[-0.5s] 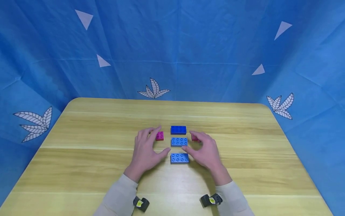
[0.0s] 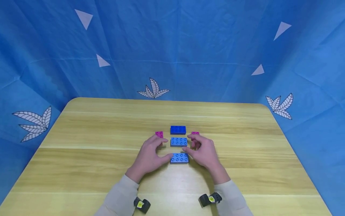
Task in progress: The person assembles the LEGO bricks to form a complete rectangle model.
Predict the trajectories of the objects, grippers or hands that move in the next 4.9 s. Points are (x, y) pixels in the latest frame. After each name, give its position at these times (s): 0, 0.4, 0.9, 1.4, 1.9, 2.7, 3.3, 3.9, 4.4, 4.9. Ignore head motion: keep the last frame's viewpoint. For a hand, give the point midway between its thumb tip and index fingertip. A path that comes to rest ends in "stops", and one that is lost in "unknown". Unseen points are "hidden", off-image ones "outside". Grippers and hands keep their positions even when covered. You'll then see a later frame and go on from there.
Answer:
light blue 2x4 LEGO brick: (180, 158) (180, 158) (180, 158) (179, 158) (178, 158) (173, 156) (171, 154) (169, 152) (169, 151) (170, 149)
light blue 2x4 LEGO brick: (179, 142) (179, 142) (179, 142) (179, 142) (179, 142) (182, 143) (184, 144) (186, 145) (187, 147) (187, 148)
left hand: (172, 148) (175, 153) (177, 157) (177, 158) (176, 158) (171, 156) (169, 154) (167, 153) (167, 150) (168, 148)
right hand: (186, 143) (185, 142) (185, 142) (185, 142) (185, 142) (188, 144) (190, 145) (192, 146) (193, 147) (193, 149)

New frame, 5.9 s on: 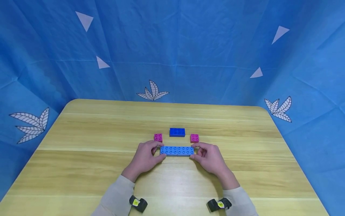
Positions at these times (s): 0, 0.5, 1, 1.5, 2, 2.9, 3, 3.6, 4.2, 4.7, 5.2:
right hand: (192, 152) (192, 152) (192, 151) (193, 143) (191, 139) (188, 132) (188, 132) (184, 131) stops

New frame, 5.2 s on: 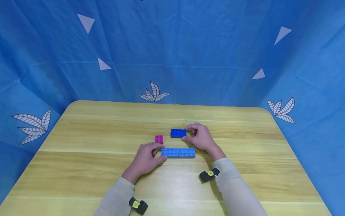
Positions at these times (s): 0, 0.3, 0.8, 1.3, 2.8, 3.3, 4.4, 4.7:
dark blue 2x4 LEGO brick: (178, 133) (179, 133) (179, 132) (180, 132) (180, 141) (180, 146) (178, 150) (178, 149)
right hand: (184, 134) (185, 134) (185, 133) (186, 134) (186, 143) (186, 147) (185, 151) (185, 150)

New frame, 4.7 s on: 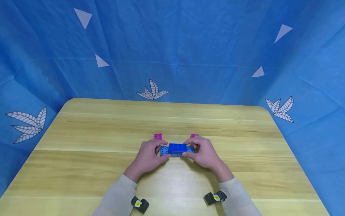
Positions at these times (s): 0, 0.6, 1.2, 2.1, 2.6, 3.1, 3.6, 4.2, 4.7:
right hand: (184, 149) (184, 150) (184, 150) (183, 150) (183, 150) (184, 151) (184, 151) (185, 149) (195, 141)

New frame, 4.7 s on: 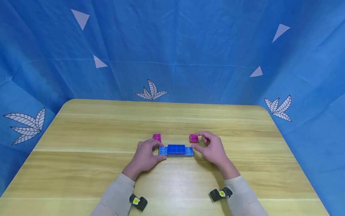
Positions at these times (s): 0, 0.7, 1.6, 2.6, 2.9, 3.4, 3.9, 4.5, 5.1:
pink 2x2 LEGO brick: (194, 139) (194, 139) (194, 138) (193, 141) (192, 143) (190, 147) stops
right hand: (194, 141) (195, 138) (194, 138) (194, 142) (193, 144) (191, 148) stops

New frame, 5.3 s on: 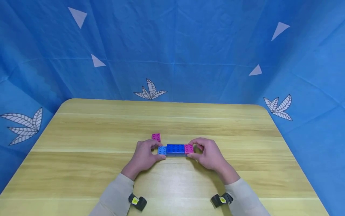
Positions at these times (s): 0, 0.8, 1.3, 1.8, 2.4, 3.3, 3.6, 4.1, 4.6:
pink 2x2 LEGO brick: (156, 137) (156, 137) (156, 137) (156, 137) (156, 137) (158, 141) (160, 144) (161, 147) (161, 148)
left hand: (165, 151) (165, 151) (165, 151) (160, 142) (156, 137) (160, 142) (161, 145) (162, 148) (163, 149)

